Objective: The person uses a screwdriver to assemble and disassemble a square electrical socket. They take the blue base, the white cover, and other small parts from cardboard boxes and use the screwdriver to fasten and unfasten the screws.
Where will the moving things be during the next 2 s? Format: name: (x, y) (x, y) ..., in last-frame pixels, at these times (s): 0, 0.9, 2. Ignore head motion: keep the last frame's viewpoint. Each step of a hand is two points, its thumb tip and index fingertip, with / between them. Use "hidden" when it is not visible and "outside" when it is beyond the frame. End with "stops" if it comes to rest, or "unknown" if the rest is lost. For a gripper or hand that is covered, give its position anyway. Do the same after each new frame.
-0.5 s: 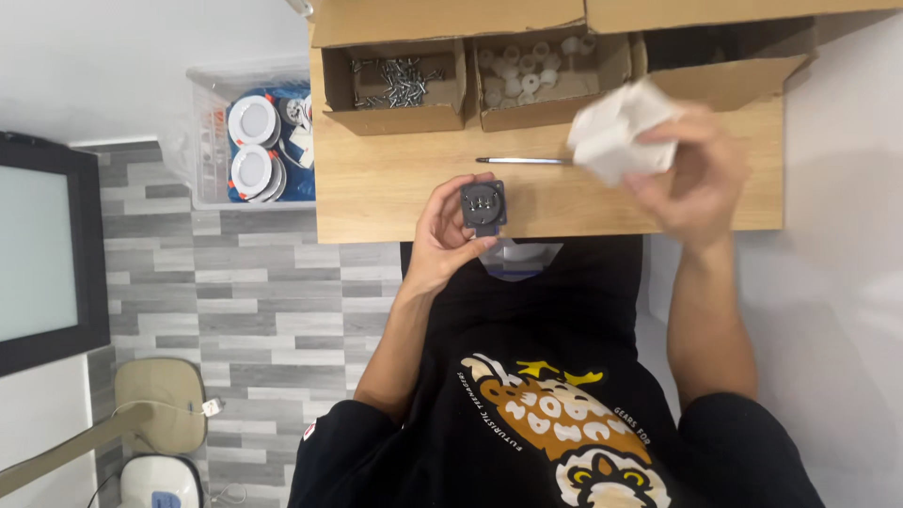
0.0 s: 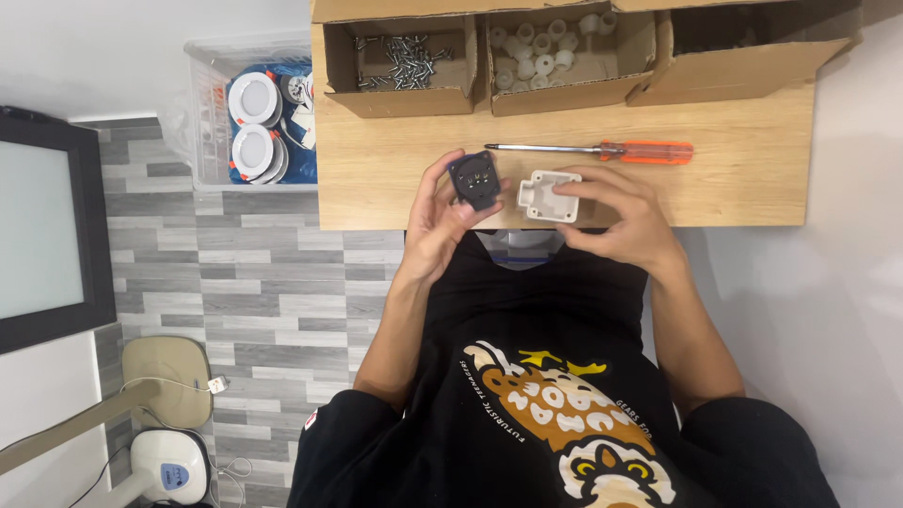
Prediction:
blue socket base: (476, 181) (531, 192) (555, 200)
white socket cover: (550, 196) (555, 204) (568, 201)
left hand: (473, 209)/(461, 150) (536, 220)/(542, 179) (562, 232)/(564, 199)
right hand: (560, 224)/(558, 191) (554, 233)/(570, 162) (558, 234)/(572, 161)

